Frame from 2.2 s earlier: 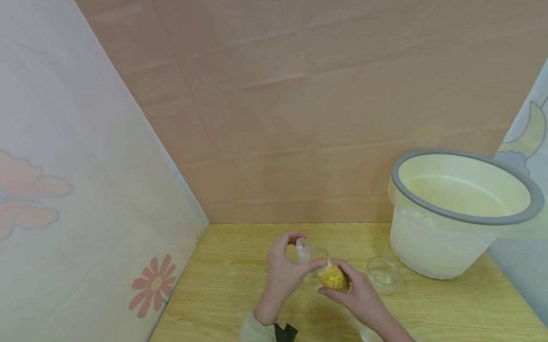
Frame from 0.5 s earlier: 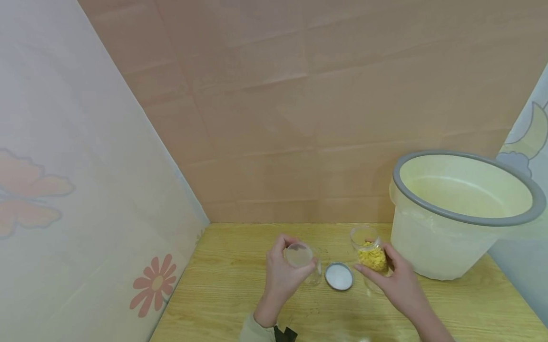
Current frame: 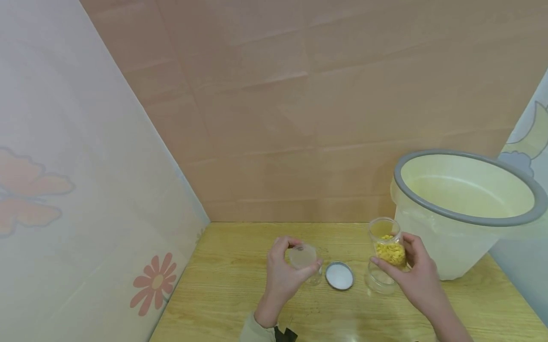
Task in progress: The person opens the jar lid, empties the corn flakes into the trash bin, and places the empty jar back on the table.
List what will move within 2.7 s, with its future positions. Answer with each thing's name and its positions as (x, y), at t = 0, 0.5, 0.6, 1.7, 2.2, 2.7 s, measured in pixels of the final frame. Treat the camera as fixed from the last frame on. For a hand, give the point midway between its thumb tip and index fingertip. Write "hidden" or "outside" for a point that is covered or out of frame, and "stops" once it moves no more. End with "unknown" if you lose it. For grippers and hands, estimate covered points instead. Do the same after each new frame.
clear plastic jar: (388, 244) (422, 230) (438, 226) (490, 216) (501, 217) (507, 215)
right hand: (391, 250) (427, 238) (442, 234) (506, 218) (525, 215) (532, 211)

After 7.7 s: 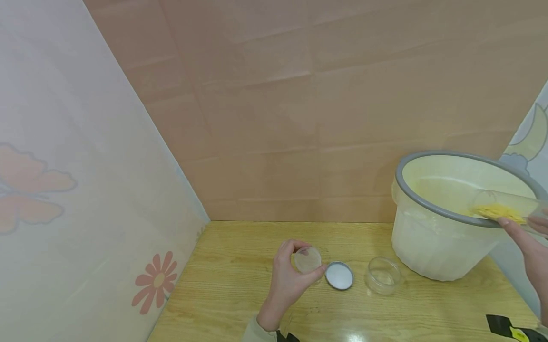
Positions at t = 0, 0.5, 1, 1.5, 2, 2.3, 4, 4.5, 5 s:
clear plastic jar: hidden (509, 208) (509, 207) (509, 206) (509, 206) (510, 206) (506, 201) (506, 198) (501, 196)

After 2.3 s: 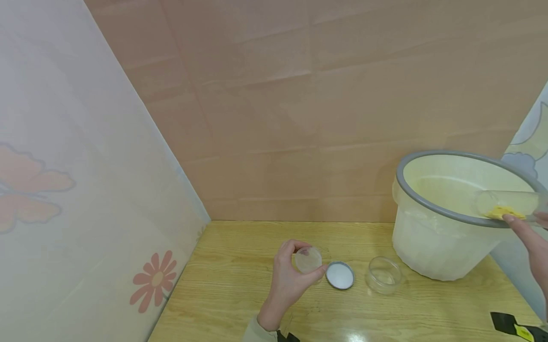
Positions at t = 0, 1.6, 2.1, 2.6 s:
clear plastic jar: (512, 205) (509, 200) (508, 197) (504, 195)
right hand: outside (547, 198) (544, 191) (526, 187)

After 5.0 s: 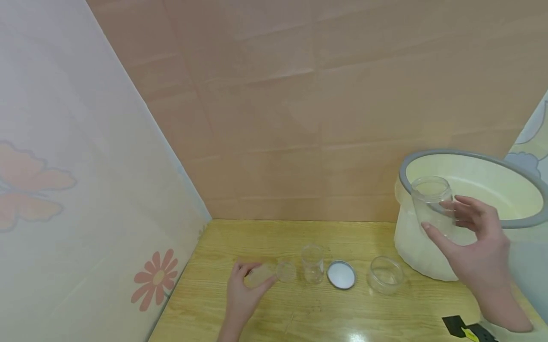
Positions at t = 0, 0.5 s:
clear plastic jar: (435, 209) (387, 228)
left hand: (272, 275) (258, 276)
right hand: (451, 214) (390, 234)

